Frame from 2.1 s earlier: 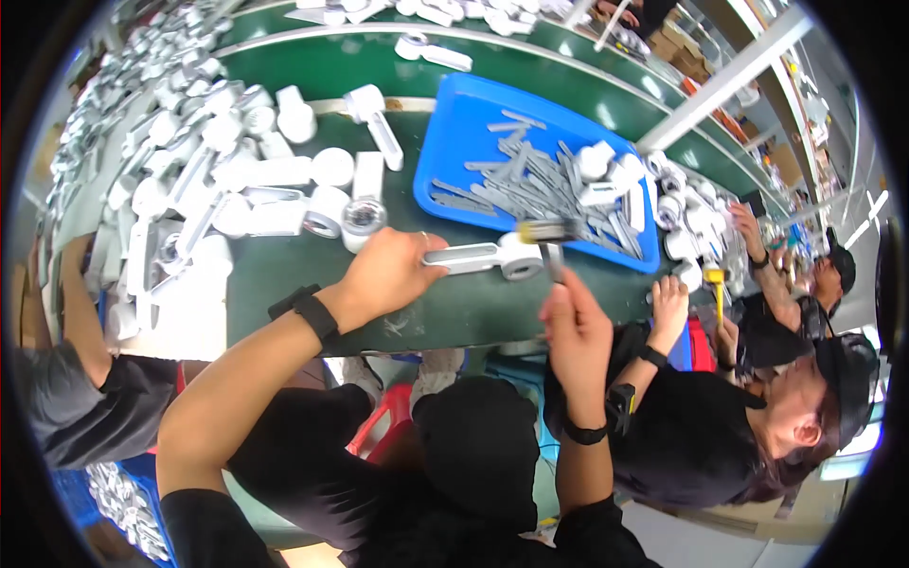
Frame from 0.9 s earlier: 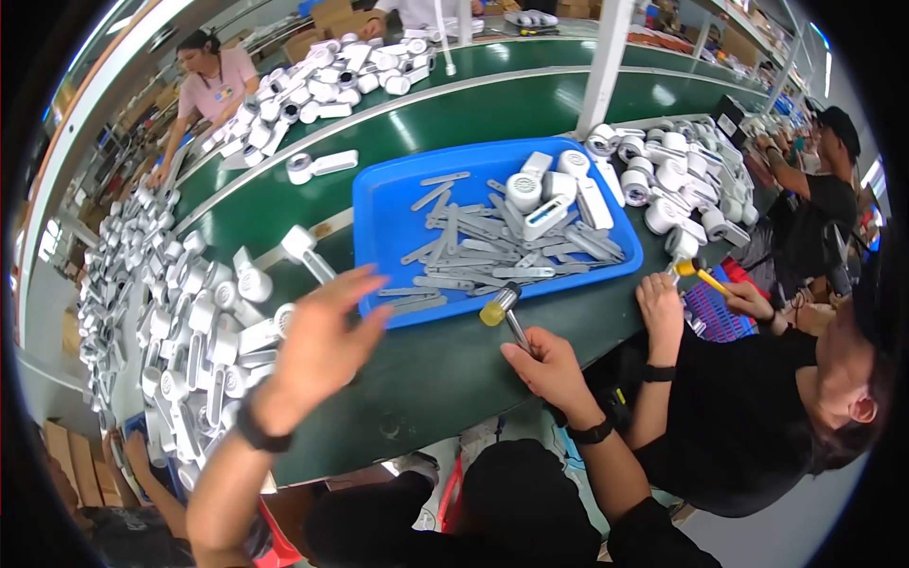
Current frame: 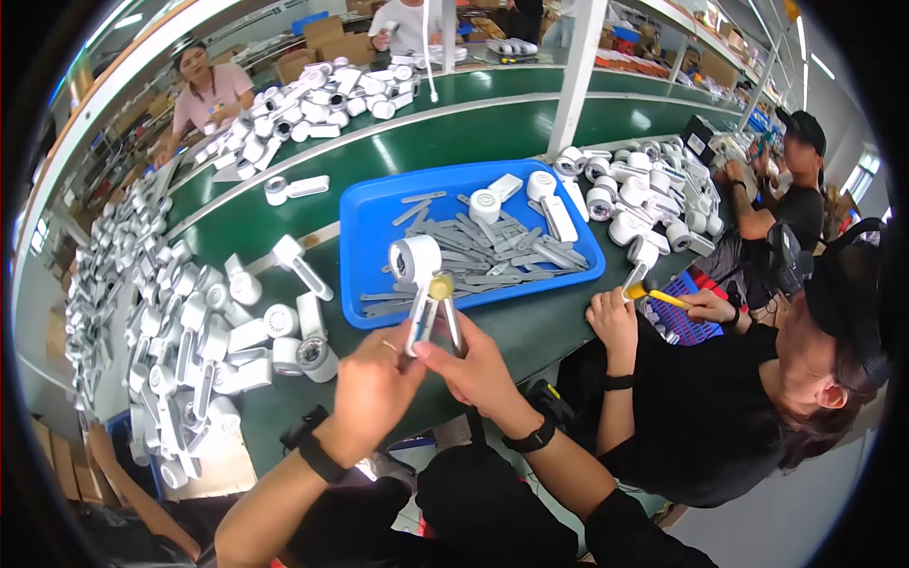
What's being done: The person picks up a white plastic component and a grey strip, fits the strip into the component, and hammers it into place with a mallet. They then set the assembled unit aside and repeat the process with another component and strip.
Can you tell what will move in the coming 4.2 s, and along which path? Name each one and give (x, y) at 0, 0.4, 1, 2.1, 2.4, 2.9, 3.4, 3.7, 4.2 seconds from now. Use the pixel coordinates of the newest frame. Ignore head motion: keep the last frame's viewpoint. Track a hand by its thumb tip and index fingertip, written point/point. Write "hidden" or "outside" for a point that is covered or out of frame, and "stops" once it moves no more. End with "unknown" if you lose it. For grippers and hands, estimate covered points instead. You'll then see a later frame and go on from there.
mallet with yellow and black head: (450, 315) (427, 340) (471, 334) (512, 314) (514, 313) (512, 312) (504, 304) (517, 304) (474, 331)
white plastic fan body: (420, 288) (400, 335) (419, 361) (407, 368) stops
grey plastic strip: hidden hidden hidden hidden (381, 248) (417, 265) (418, 335) (461, 323) (429, 363)
grey plastic strip: hidden hidden hidden hidden (371, 223) (388, 267) (414, 325) (394, 364) (400, 380)
left hand: (421, 352)/(414, 322) (422, 393)/(424, 370) (413, 382)/(396, 334) (418, 251)/(402, 246) (394, 234)/(390, 232) (425, 279)/(417, 268) (398, 317)/(415, 302) (403, 369)/(398, 346) (407, 381)/(400, 359)
right hand: (424, 339)/(427, 307) (421, 370)/(414, 335) (454, 368)/(447, 352) (494, 329)/(489, 334) (495, 327)/(489, 331) (493, 327)/(488, 330) (487, 316)/(476, 320) (484, 325)/(478, 325) (451, 351)/(450, 350)

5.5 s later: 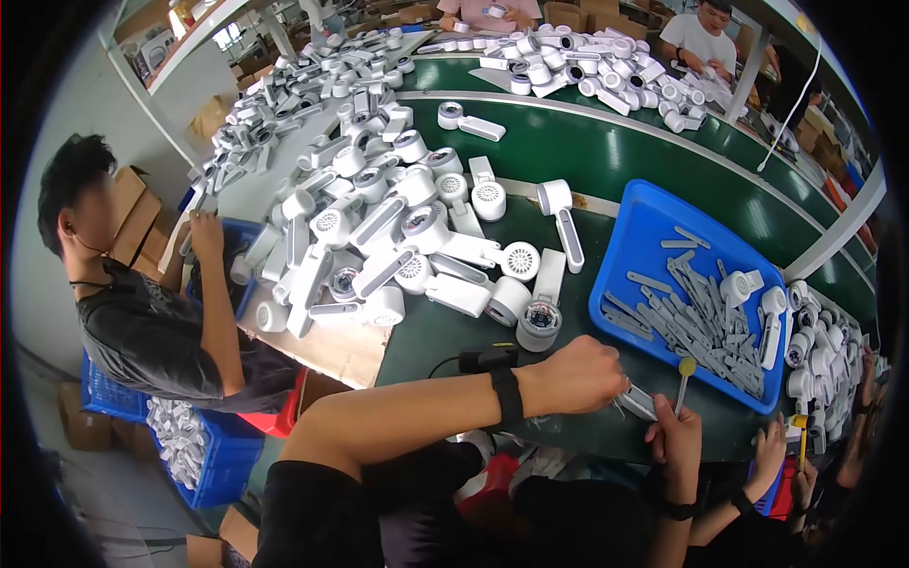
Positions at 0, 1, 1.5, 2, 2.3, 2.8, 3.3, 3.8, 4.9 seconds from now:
mallet with yellow and black head: (682, 392) (689, 431) (697, 436) (703, 420) (703, 429) (674, 426) (674, 403) (664, 392) (662, 383)
white plastic fan body: (631, 398) (635, 395) (643, 401) (620, 411) (622, 407) (632, 387) (630, 380) stops
grey plastic strip: (639, 402) (639, 401) (650, 405) (628, 432) (624, 417) (614, 386) (612, 375) (605, 371) hidden
grey plastic strip: hidden (599, 410) hidden hidden hidden (587, 412) (571, 393) (575, 385) (591, 334)
left hand: (602, 392)/(615, 386) (608, 395)/(627, 393) (606, 399)/(634, 395) (622, 404)/(624, 402) (620, 409)/(622, 409) (586, 406)/(612, 379) (572, 379)/(608, 369) (574, 378)/(609, 355) (623, 321)/(618, 339)
right hand: (661, 395)/(648, 405) (681, 455)/(699, 428) (686, 456)/(700, 431) (695, 443)/(704, 424) (698, 450)/(705, 431) (669, 447)/(680, 424) (671, 428)/(683, 401) (663, 420)/(676, 390) (648, 403)/(661, 387)

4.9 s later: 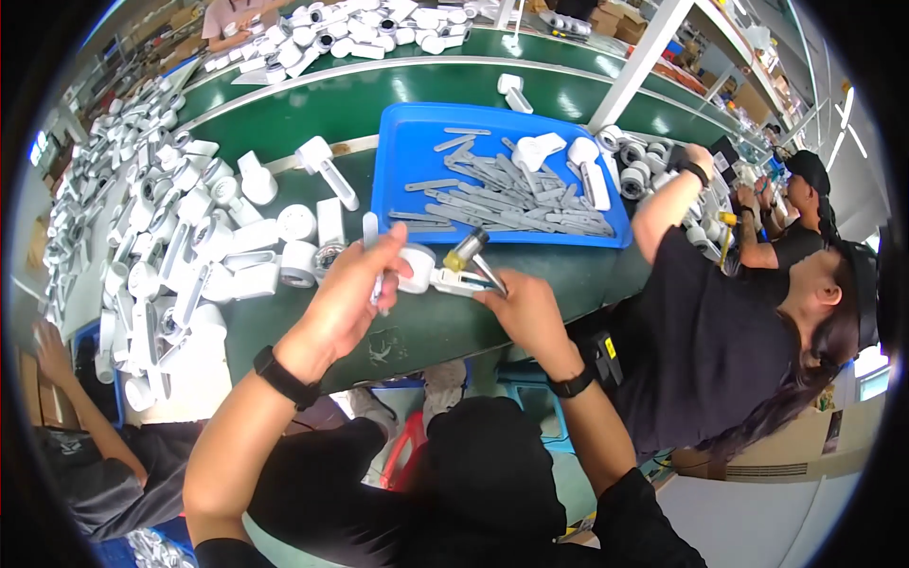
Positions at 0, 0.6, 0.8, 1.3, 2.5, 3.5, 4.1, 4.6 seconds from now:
mallet with yellow and black head: (483, 268) (487, 252) (516, 236) (549, 261) (505, 269) (511, 267) (535, 281) (515, 287)
white plastic fan body: (440, 277) (432, 268) (432, 268) (432, 268) (431, 276) (442, 273) (458, 274) (461, 275)
grey plastic strip: hidden (447, 275) (473, 248) (508, 271) (456, 285) (459, 284) (469, 283) (470, 283)
grey plastic strip: (374, 256) (428, 260) (389, 234) (439, 274) (414, 290) (417, 305) (431, 304) (433, 305)
left hand: (393, 228)/(406, 248) (437, 239)/(465, 232) (423, 234)/(435, 226) (472, 288)/(472, 281) (425, 295)/(428, 262) (426, 293)/(436, 272) (438, 294)/(461, 282) (437, 293)/(463, 280)
right hand: (479, 293)/(485, 273) (445, 281)/(446, 281) (466, 255)/(469, 258) (497, 277)/(502, 267) (486, 286)/(478, 279) (485, 280)/(470, 285) (536, 302)/(536, 277) (537, 316)/(539, 285)

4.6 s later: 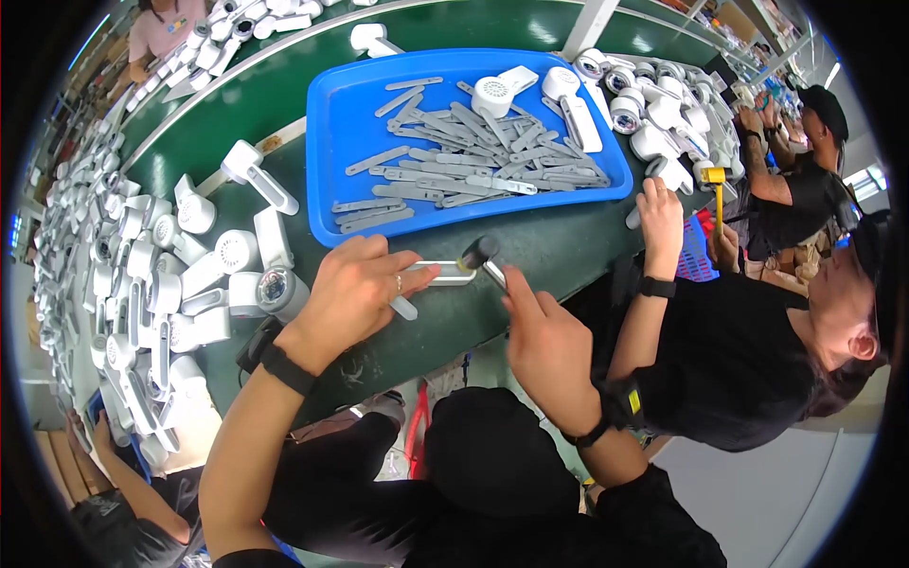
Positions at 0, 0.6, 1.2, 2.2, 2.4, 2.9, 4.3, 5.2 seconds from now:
mallet with yellow and black head: (494, 274) (518, 271) (474, 273) (453, 263) (422, 276) (398, 287) (508, 225) (515, 247)
white plastic fan body: (423, 273) (408, 308) (405, 279) (401, 281) (399, 280) (403, 277) (103, 243) hidden
grey plastic strip: (442, 273) (418, 277) (397, 280) (395, 283) (385, 288) (389, 286) hidden hidden
grey plastic strip: (402, 307) (414, 350) (372, 333) (368, 328) (371, 317) (366, 313) hidden hidden
left hand: (405, 290)/(431, 272) (403, 341)/(419, 329) (378, 313)/(385, 283) (377, 314)/(374, 271) (382, 307)/(347, 242) (383, 309)/(331, 237) (110, 257)/(105, 277) (497, 106)/(461, 84)
right hand: (526, 305)/(524, 268) (532, 301)/(530, 268) (499, 300)/(487, 266) (474, 291)/(452, 256) (460, 300)/(439, 265) (438, 314)/(416, 284) (510, 243)/(492, 234) (491, 257)/(487, 263)

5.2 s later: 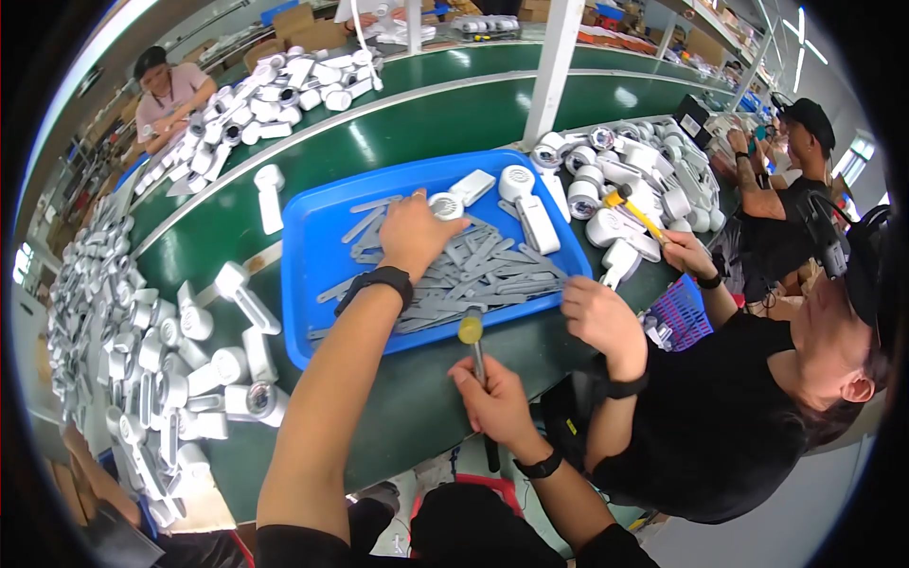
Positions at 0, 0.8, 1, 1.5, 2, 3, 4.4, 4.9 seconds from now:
mallet with yellow and black head: (477, 361) (437, 379) (431, 374) (420, 412) (455, 312) (500, 337) (438, 373) (442, 364)
white plastic fan body: (457, 197) (363, 405) (364, 400) (361, 405) (361, 405) (361, 405) (363, 402) (371, 399)
grey plastic strip: hidden hidden hidden (302, 414) (242, 376) hidden (343, 428) (360, 430)
grey plastic strip: hidden hidden hidden hidden hidden (349, 277) (384, 397) (393, 395)
left hand: (459, 216)/(425, 196) (332, 401)/(332, 400) (338, 402)/(318, 394) (272, 369)/(344, 359) (253, 357)/(283, 345) (336, 290)/(332, 283) (365, 421)/(353, 386) (362, 413)/(360, 395)
right hand: (454, 373)/(452, 377) (416, 411)/(412, 384) (411, 401)/(409, 383) (387, 437)/(380, 410) (442, 339)/(431, 326) (474, 352)/(462, 349) (417, 390)/(406, 385) (423, 385)/(421, 380)

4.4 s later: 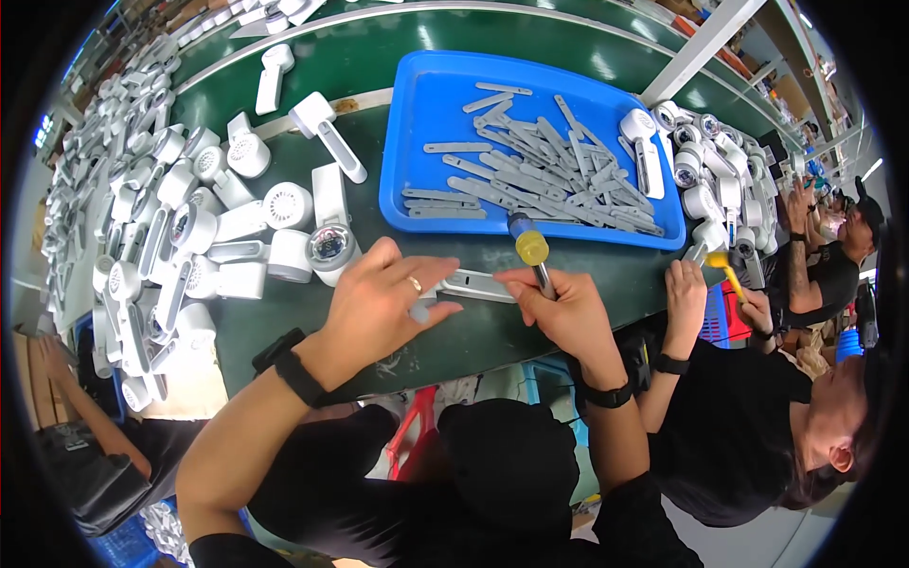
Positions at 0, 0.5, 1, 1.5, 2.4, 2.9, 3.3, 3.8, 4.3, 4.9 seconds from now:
mallet with yellow and black head: (541, 273) (541, 266) (541, 267) (572, 280) (547, 302) (609, 320) (564, 308) (580, 276) (576, 290) (543, 290)
white plastic fan body: (454, 283) (460, 283) (467, 286) (473, 286) (479, 286) (510, 282) (509, 285) (520, 292) (506, 277) (509, 278)
grey plastic strip: (419, 310) (438, 316) (434, 326) (437, 323) (451, 311) (471, 346) (410, 334) (436, 330) (422, 324) (425, 319)
grey plastic strip: (476, 284) (483, 284) (488, 288) (494, 288) (495, 288) (495, 291) (495, 293) (495, 295) (483, 284) (485, 283)
left hand: (445, 306)/(452, 261) (443, 296)/(451, 275) (446, 299)/(470, 276) (431, 310)/(480, 285) (446, 300)/(487, 281) (467, 333)/(491, 312) (437, 320)/(462, 280) (453, 309)/(472, 275) (445, 304)/(470, 280) (445, 300)/(468, 275)
right hand: (513, 286)/(498, 277) (518, 282)/(508, 277) (515, 279)/(503, 283) (566, 301)/(558, 278) (561, 334)/(565, 299) (602, 346)/(609, 308) (573, 340)/(575, 300) (582, 306)/(583, 268) (574, 331)/(581, 279) (562, 338)/(559, 287)

